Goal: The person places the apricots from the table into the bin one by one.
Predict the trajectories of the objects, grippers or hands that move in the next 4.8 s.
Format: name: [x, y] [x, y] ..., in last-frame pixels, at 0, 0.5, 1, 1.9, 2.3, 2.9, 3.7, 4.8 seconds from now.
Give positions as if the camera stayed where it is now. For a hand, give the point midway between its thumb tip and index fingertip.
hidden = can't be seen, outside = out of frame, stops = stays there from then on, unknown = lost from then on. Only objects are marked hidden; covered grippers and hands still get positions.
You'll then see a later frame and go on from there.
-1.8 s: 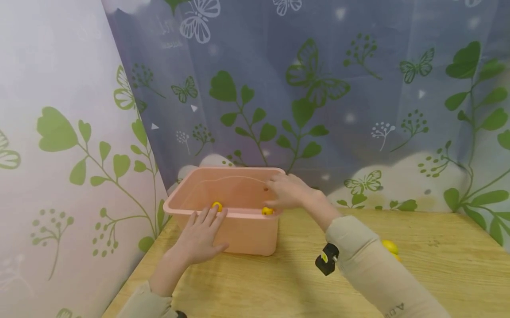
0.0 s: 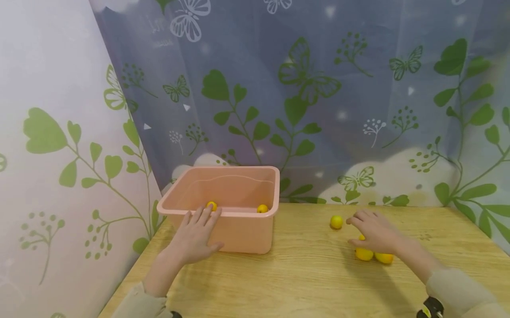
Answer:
yellow apricot: [364, 254] [364, 254] [363, 253] [365, 254] [364, 252] [360, 246] [342, 227] [318, 210]
right hand: [342, 229] [353, 242] [357, 248] [357, 250] [356, 248] [352, 241] [337, 223] [314, 208]

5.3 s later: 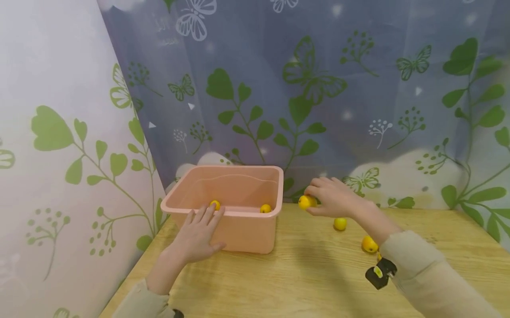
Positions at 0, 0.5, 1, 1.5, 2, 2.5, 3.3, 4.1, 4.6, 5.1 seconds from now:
yellow apricot: [307, 202] [294, 194] [276, 191] [262, 194] hidden hidden hidden hidden hidden hidden
right hand: [305, 201] [292, 194] [276, 192] [262, 192] [259, 191] [285, 200] [330, 210] [335, 215] [335, 220] [332, 224]

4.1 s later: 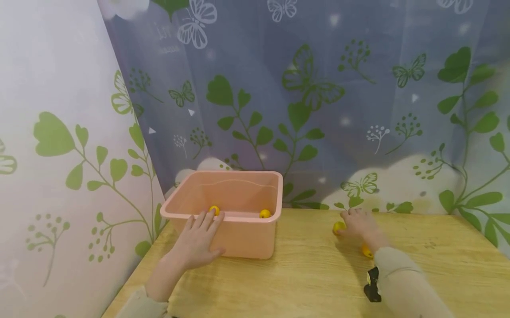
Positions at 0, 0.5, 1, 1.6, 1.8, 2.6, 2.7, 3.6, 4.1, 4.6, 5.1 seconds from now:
greenish-yellow apricot: [339, 229] [339, 229] [333, 233] [330, 234] [328, 232] [322, 220] [320, 219] [304, 201] [286, 196] [266, 199] hidden
right hand: [334, 220] [335, 225] [331, 229] [324, 230] [323, 229] [317, 217] [316, 216] [300, 200] [284, 197] [264, 198] [272, 200]

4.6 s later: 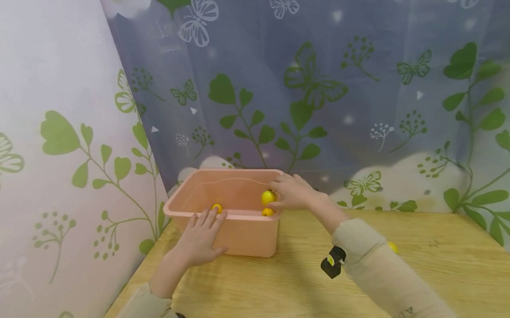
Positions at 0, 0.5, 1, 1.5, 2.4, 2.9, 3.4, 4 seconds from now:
orange-yellow apricot: [371, 249] [371, 249] [371, 249] [371, 249] [372, 249] [371, 247] [364, 232] [340, 209]
right hand: [267, 197] [274, 198] [303, 208] [341, 225] [365, 244] [363, 243] [356, 229] [334, 208]

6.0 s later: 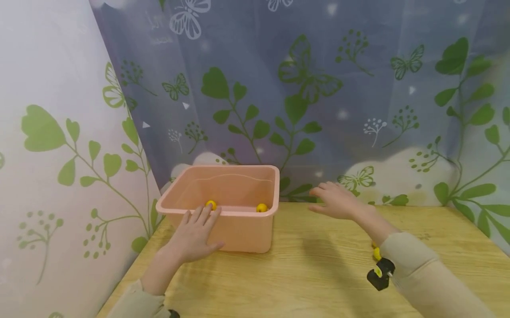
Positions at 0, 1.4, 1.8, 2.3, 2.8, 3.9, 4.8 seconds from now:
yellow apricot: [379, 254] [382, 254] [383, 254] [381, 250] [362, 236] [308, 200] [268, 190]
right hand: [307, 200] [374, 249] [375, 252] [372, 247] [356, 234] [306, 200] [269, 189]

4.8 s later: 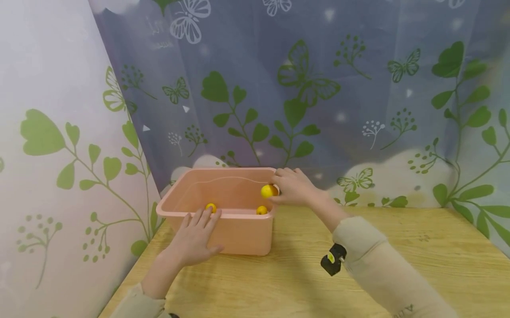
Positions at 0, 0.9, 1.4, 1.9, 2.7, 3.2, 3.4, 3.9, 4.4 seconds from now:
yellow apricot: [379, 244] [379, 244] [379, 244] [379, 244] [380, 244] [378, 247] [376, 243] [356, 230] [331, 209]
right hand: [269, 191] [284, 195] [324, 208] [359, 224] [375, 242] [371, 243] [368, 241] [351, 227] [328, 209]

